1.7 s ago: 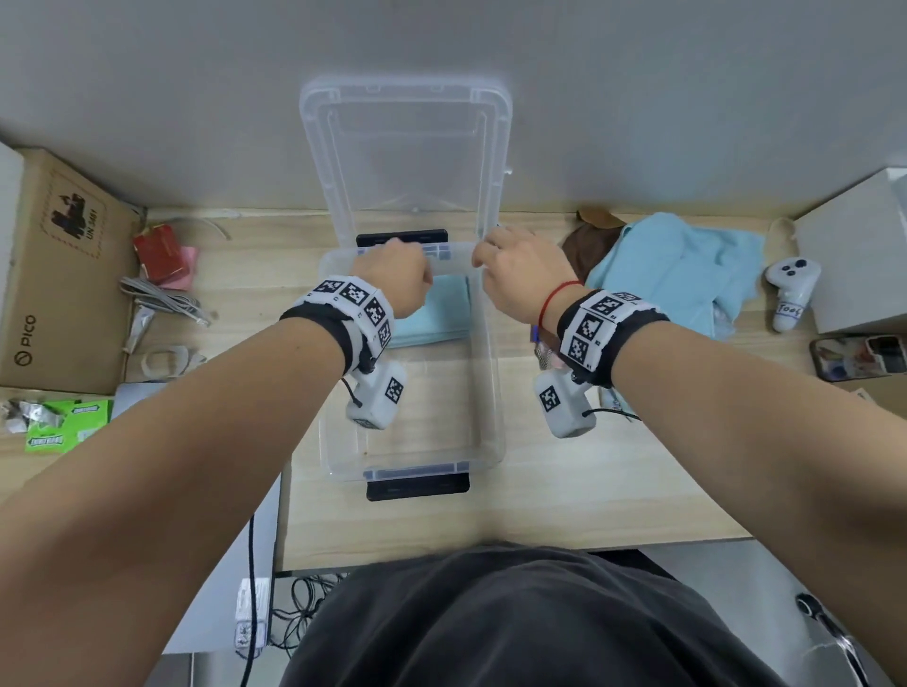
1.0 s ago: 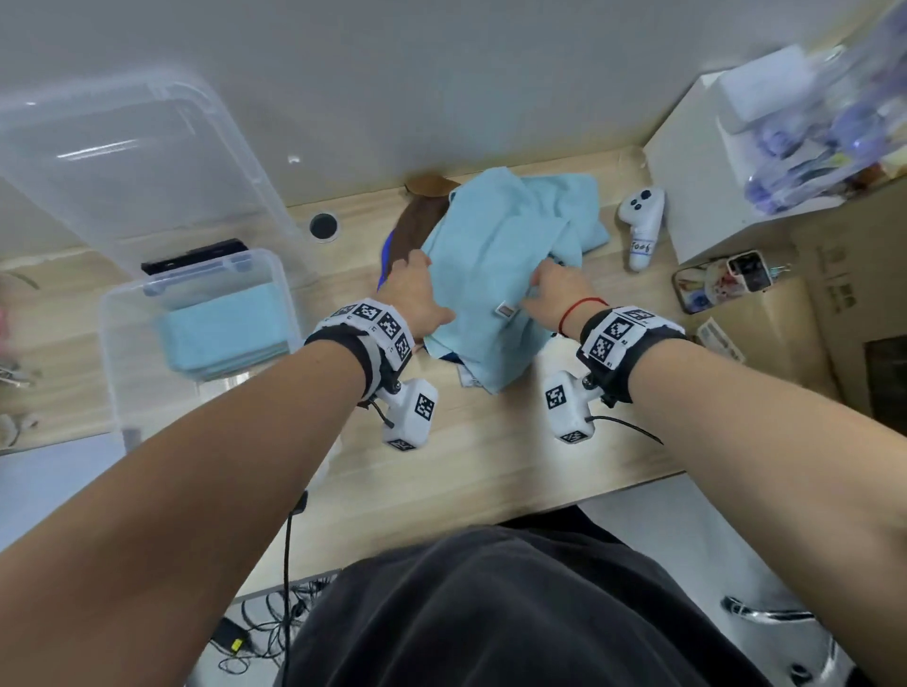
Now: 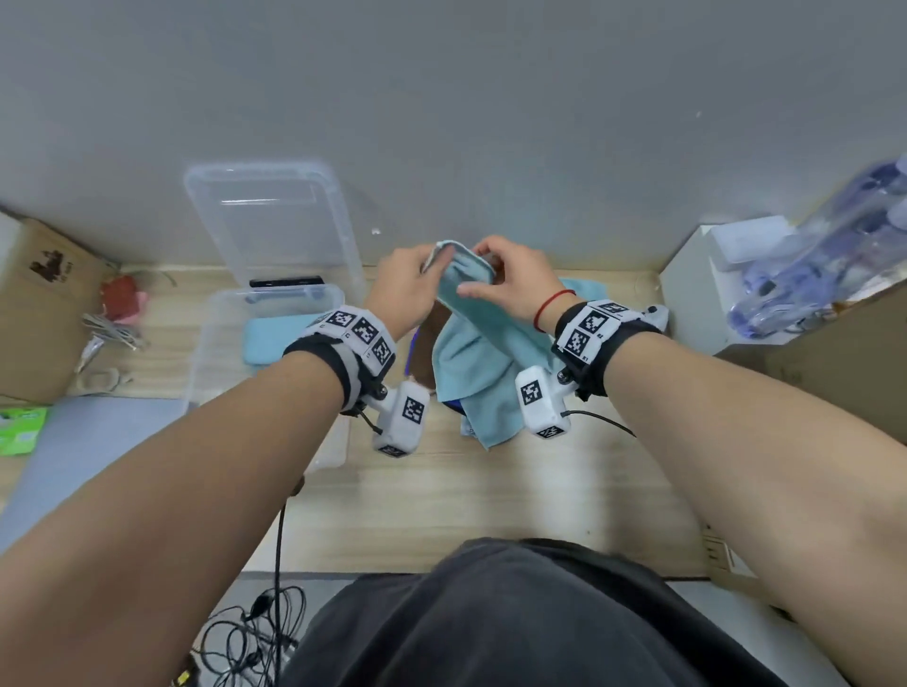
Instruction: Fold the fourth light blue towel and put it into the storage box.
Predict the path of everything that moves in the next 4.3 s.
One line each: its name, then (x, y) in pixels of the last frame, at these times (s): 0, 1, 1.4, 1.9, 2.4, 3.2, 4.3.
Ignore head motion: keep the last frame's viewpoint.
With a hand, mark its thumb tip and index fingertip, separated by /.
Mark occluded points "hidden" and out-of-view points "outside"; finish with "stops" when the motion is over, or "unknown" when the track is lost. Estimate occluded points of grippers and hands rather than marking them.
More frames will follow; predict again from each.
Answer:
light blue towel: (482, 337) (405, 445) (429, 395) (455, 491) (469, 543) (476, 499) (479, 497)
left hand: (448, 249)/(444, 283) (305, 292)/(330, 327) (267, 257)/(277, 309) (356, 429)/(349, 460) (373, 493)/(357, 521) (396, 428)/(393, 440) (482, 526)/(495, 503)
right hand: (457, 286)/(474, 264) (521, 411)/(550, 400) (595, 301)/(606, 296) (564, 539)/(559, 541) (569, 522)/(572, 521) (577, 472)/(592, 490) (558, 503)/(577, 512)

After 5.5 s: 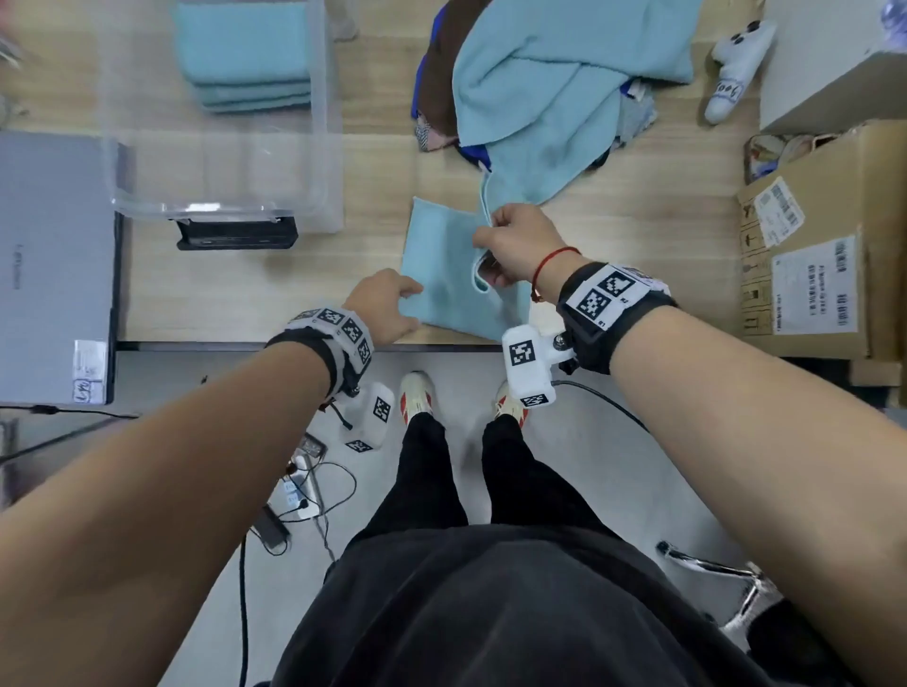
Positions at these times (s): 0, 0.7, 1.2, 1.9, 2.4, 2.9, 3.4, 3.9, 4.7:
light blue towel: (456, 266) (467, 261) (461, 270) (462, 271) (469, 271) (470, 274) (471, 276) (472, 275) (490, 292)
left hand: (418, 324)/(416, 289) (404, 282)/(389, 317) (395, 306)/(389, 308) (442, 335)/(451, 309) (415, 315)/(438, 292) (453, 288)/(437, 279) (431, 260)/(410, 282) (429, 266)/(393, 280) (463, 278)/(449, 271)
right hand: (479, 241)/(491, 236) (415, 244)/(424, 258) (478, 310)/(487, 280) (509, 350)/(479, 309) (507, 305)/(505, 304) (504, 289)/(515, 302) (515, 248)/(515, 260) (509, 247)/(535, 264) (529, 261)/(540, 256)

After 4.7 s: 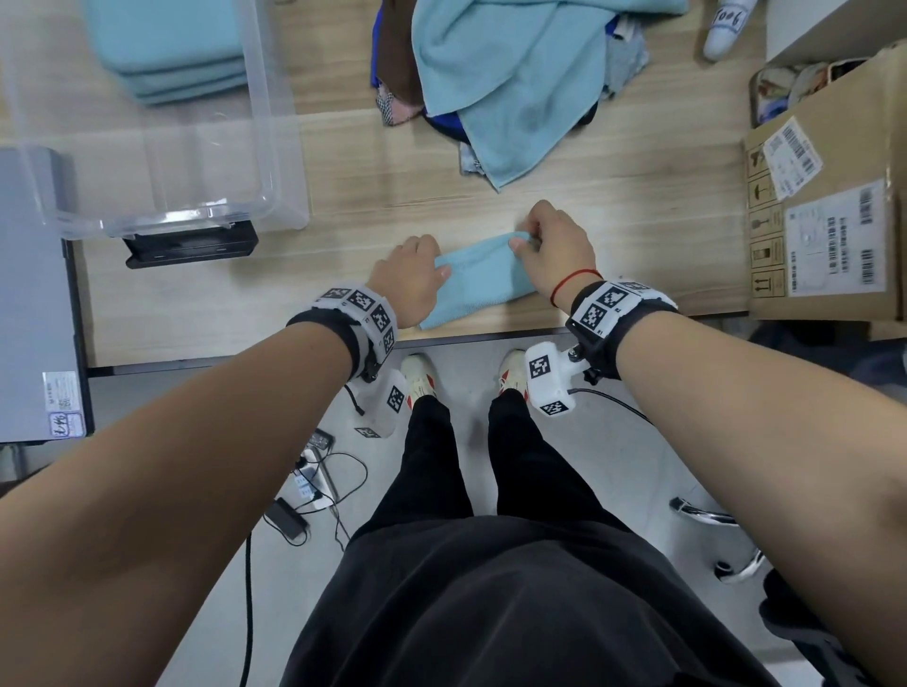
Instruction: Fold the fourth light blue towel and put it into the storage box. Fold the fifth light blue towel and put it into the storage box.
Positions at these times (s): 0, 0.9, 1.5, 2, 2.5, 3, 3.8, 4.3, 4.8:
light blue towel: (478, 278) (518, 175) (232, 58) (96, 51) (135, 96) (156, 95) (174, 72) stops
light blue towel: (503, 38) (503, 38) (503, 38) (503, 38) (503, 38) (503, 38) (503, 38) (503, 38) outside
left hand: (446, 266)/(431, 258) (476, 118)/(449, 155) (160, 38)/(169, 29) (59, 55)/(39, 64) (103, 83)/(106, 91) (125, 129)/(174, 136) (123, 100)/(125, 122) outside (455, 42)/outside
right hand: (517, 239)/(528, 233) (548, 103)/(535, 83) outside/(336, 10) (197, 31)/(215, 45) (226, 55)/(224, 74) (228, 103)/(230, 119) (220, 66)/(218, 81) outside (563, 49)/(550, 4)

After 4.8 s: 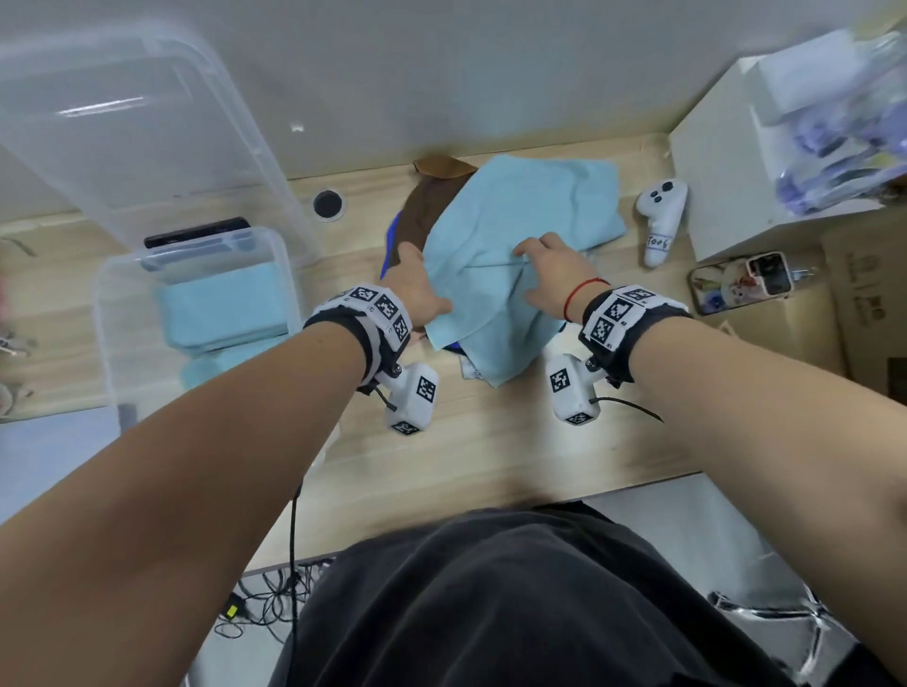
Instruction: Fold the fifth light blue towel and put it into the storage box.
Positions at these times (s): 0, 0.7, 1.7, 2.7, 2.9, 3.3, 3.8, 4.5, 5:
light blue towel: (503, 234) (507, 188) (436, 355) (525, 414) (467, 415) (484, 400) (479, 393) (498, 289) (512, 301)
left hand: (451, 303)/(418, 265) (424, 185)/(453, 160) (391, 429)/(400, 396) (397, 412)/(368, 447) (371, 369)/(369, 385) (519, 356)/(503, 390) (454, 316)/(457, 361) (210, 208)/(243, 241) (305, 318)/(322, 336)
right hand: (535, 291)/(520, 256) (505, 225)/(487, 194) (441, 347)/(454, 396) (709, 339)/(699, 329) (676, 335)/(669, 366) (518, 427)/(523, 385) (506, 478)/(525, 446) (741, 212)/(745, 216) (740, 287)/(695, 324)

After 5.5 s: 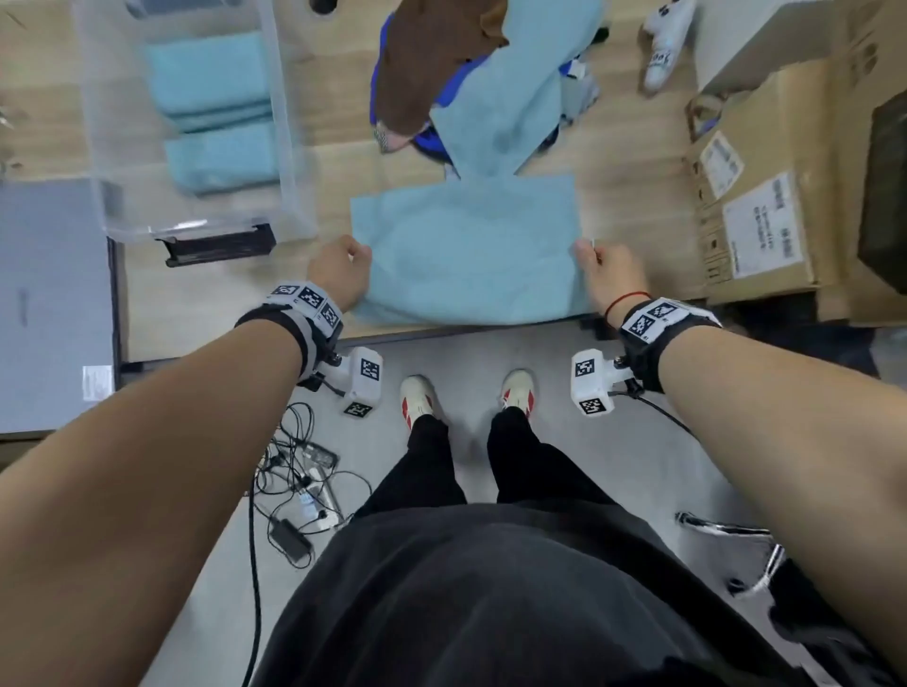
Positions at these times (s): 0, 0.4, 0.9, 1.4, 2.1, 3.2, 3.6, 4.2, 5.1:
light blue towel: (469, 252) (469, 251) (467, 236) (464, 239) (468, 235) (463, 252) (444, 253) (443, 247) (471, 272)
left hand: (363, 245)/(360, 255) (338, 222)/(344, 230) (339, 192)/(344, 199) (338, 201)/(343, 197) (491, 264)/(488, 253) (412, 286)/(420, 285) (406, 311)/(408, 295) (403, 294)/(393, 301) (448, 312)/(454, 290)
right hand: (582, 244)/(588, 277) (591, 209)/(593, 232) (577, 171)/(574, 190) (567, 181)/(577, 179) (542, 230)/(565, 240) (492, 230)/(493, 225) (422, 248)/(421, 243) (395, 246)/(412, 252) (500, 283)/(521, 279)

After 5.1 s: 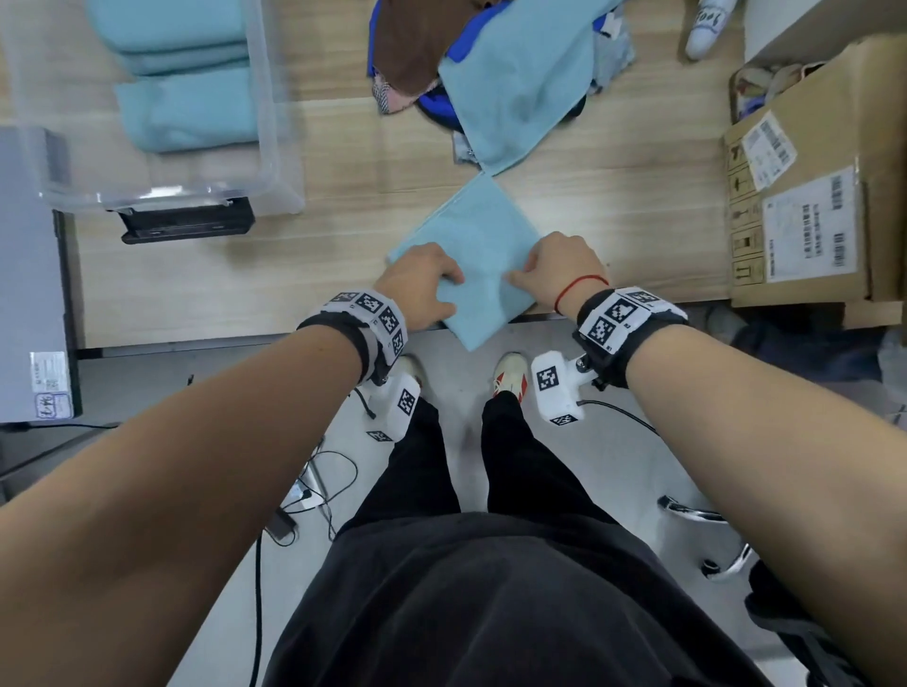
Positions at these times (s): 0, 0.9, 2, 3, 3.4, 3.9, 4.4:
light blue towel: (479, 259) (461, 237) (465, 226) (453, 255) (458, 269) (425, 165) (158, 34)
left hand: (452, 304)/(459, 279) (425, 307)/(425, 266) (411, 207)/(391, 235) (446, 234)/(426, 242) (432, 229)/(432, 231) (396, 100)/(419, 93) outside
right hand: (511, 274)/(533, 269) (510, 258)/(513, 260) (533, 201)/(537, 201) (474, 267)/(482, 219) (498, 287)/(497, 247) (455, 186)/(471, 158) outside

